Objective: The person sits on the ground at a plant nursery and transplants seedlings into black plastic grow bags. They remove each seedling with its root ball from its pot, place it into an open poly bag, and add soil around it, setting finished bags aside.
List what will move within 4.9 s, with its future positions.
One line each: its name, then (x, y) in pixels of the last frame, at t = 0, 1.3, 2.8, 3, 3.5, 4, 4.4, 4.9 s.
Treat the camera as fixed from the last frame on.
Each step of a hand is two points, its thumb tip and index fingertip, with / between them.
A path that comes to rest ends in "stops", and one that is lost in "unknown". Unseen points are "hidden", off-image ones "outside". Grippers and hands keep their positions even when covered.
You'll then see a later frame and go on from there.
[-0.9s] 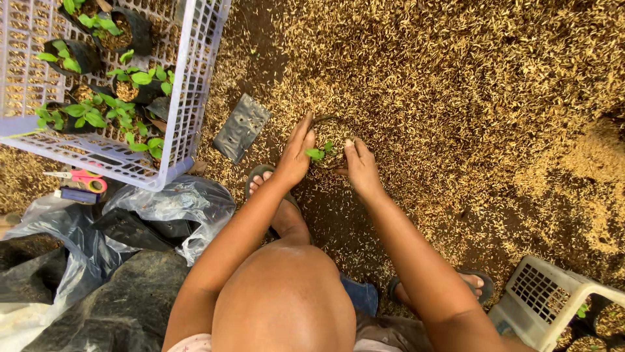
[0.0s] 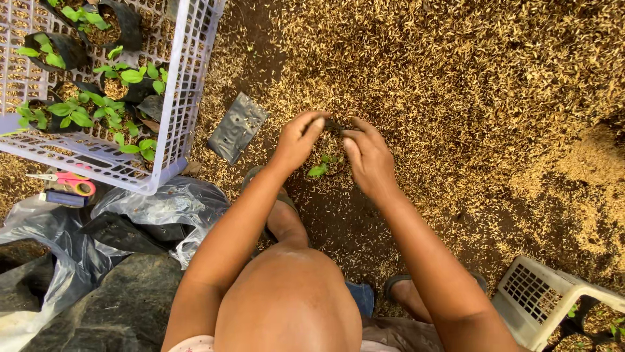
black grow bag with seedling: (329, 147) (331, 149) (333, 155) (331, 156) (328, 159) (329, 161) (332, 154) (333, 160)
left hand: (320, 123)/(326, 116) (325, 121)/(328, 114) (314, 137)/(314, 115) (313, 150)/(306, 126) (328, 134)/(330, 130) (309, 144)/(313, 125) (321, 137)/(323, 123) (329, 139)/(331, 133)
right hand: (345, 143)/(347, 134) (339, 139)/(344, 127) (354, 156)/(352, 146) (346, 151)/(349, 145) (331, 152)/(332, 141) (347, 166)/(349, 152) (349, 160)/(342, 143) (330, 151)/(335, 145)

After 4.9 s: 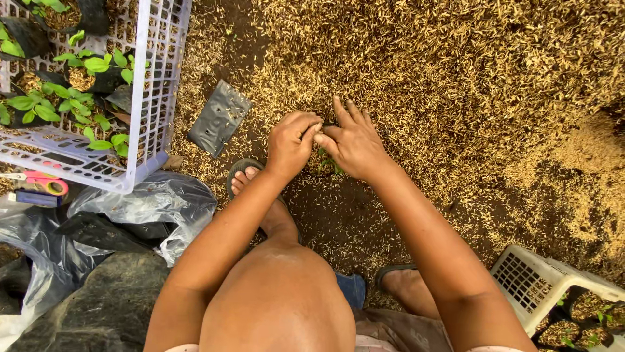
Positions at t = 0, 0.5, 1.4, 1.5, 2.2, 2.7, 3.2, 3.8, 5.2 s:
left hand: (317, 126)/(319, 120) (295, 144)/(290, 119) (317, 139)/(316, 125) (316, 159)/(314, 134) (315, 157)/(311, 147) (305, 132)/(304, 114) (308, 122)/(312, 112) (301, 136)/(297, 114) (292, 137)/(289, 113)
right hand: (318, 140)/(323, 133) (335, 153)/(336, 135) (392, 138)/(402, 124) (407, 154)/(434, 129) (349, 160)/(352, 132) (342, 148)/(336, 136) (343, 137)/(339, 125) (333, 152)/(332, 127) (334, 143)/(337, 120)

